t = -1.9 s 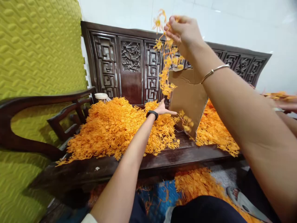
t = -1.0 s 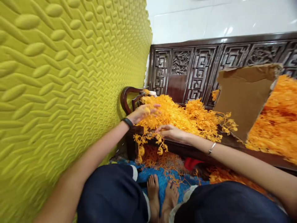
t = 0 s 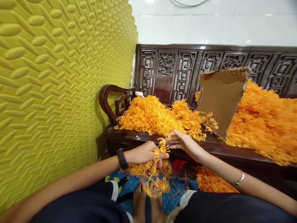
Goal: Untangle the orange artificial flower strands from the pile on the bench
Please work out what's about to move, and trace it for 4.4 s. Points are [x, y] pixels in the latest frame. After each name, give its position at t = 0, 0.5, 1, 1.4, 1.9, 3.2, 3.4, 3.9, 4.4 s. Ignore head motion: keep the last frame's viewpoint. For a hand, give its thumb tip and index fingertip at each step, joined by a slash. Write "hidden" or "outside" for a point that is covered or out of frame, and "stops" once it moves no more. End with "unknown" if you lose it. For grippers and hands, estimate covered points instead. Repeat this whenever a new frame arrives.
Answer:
orange artificial flower strand: [153, 170] [146, 190] [148, 186] [154, 180] [158, 199] [129, 156] [128, 152] [136, 153] [145, 168]
left hand: [171, 155]/[162, 170] [171, 178]/[167, 184] [169, 163]/[158, 178] [176, 161]/[168, 177] [182, 182]/[171, 203] [146, 119]/[146, 132] [146, 123]/[147, 132] [150, 131]/[149, 146] [153, 155]/[163, 150]
right hand: [172, 131]/[165, 138] [168, 155]/[169, 151] [180, 153]/[185, 160] [189, 132]/[191, 136] [205, 90]/[215, 86] [165, 121]/[167, 122] [160, 125]/[162, 126] [151, 131]/[148, 128] [164, 145]/[166, 149]

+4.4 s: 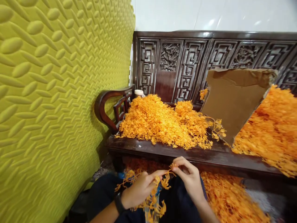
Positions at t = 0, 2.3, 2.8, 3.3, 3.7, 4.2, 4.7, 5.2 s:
orange artificial flower strand: [153, 195] [139, 214] [141, 214] [143, 221] outside outside [148, 213] outside
left hand: [162, 179]/[171, 170] [137, 192]/[140, 182] [139, 190]/[142, 181] unknown

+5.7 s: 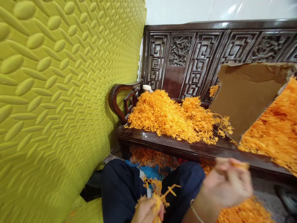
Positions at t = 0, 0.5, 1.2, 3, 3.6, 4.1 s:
orange artificial flower strand: [157, 197] [141, 190] [157, 181] [134, 191] [145, 173] [154, 174]
left hand: [159, 200]/[161, 222] [142, 173]/[143, 182] [159, 165]/[163, 169] [131, 177]/[130, 190] [143, 154]/[148, 164] [149, 158]/[152, 160]
right hand: [226, 166]/[226, 173] [171, 128]/[173, 122] [159, 169]/[162, 156] [184, 113]/[182, 110] [167, 155]/[163, 154] [156, 168]/[152, 160]

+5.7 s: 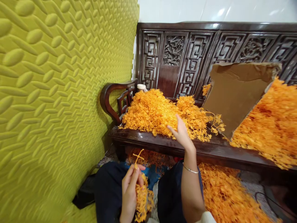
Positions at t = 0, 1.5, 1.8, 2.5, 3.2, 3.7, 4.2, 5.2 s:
orange artificial flower strand: [143, 192] [148, 194] [144, 184] [151, 173] [149, 182] [154, 186] [146, 198] [142, 173]
left hand: [138, 168]/[142, 170] [154, 174]/[156, 186] [143, 164]/[146, 167] [149, 168]/[143, 155] [157, 172]/[155, 171] [164, 176]/[161, 184] [154, 190]/[153, 192] [149, 169]/[143, 152]

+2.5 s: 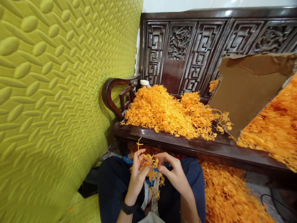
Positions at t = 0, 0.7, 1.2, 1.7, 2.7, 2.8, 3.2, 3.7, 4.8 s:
orange artificial flower strand: [151, 168] [149, 177] [154, 181] [146, 193] [142, 168] [143, 169] [152, 180] [149, 191] [147, 167]
left hand: [150, 163]/[144, 151] [158, 168]/[156, 167] [164, 172]/[162, 179] [154, 185]/[153, 187] [150, 165]/[144, 148] [152, 166]/[148, 151] [161, 168]/[159, 171] [159, 185]/[154, 190] [140, 151]/[148, 144]
right hand: [156, 165]/[155, 159] [167, 158]/[163, 156] [170, 157]/[169, 160] unknown

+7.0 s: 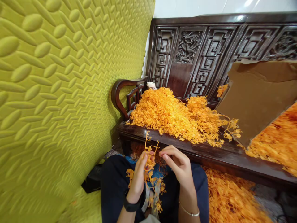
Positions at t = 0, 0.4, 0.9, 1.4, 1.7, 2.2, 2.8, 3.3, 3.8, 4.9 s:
orange artificial flower strand: [150, 172] [152, 169] [154, 169] [155, 172] [152, 170] [157, 183] [146, 171] [150, 178] [163, 178] [133, 183]
left hand: [147, 155]/[153, 153] [145, 156]/[151, 148] [156, 162]/[156, 154] [161, 168]/[159, 156] [161, 171]/[157, 165] [154, 165]/[149, 175] [143, 156]/[148, 160] [154, 165]/[155, 172] [162, 169]/[160, 178] [135, 172]/[135, 178]
right hand: [164, 156]/[160, 157] [151, 166]/[149, 158] [162, 157]/[163, 160] [163, 162]/[161, 156] [165, 160]/[164, 158] [201, 149]/[210, 158] [168, 130]/[168, 127] [165, 168]/[164, 172] [176, 165]/[176, 169] [194, 116]/[200, 105]

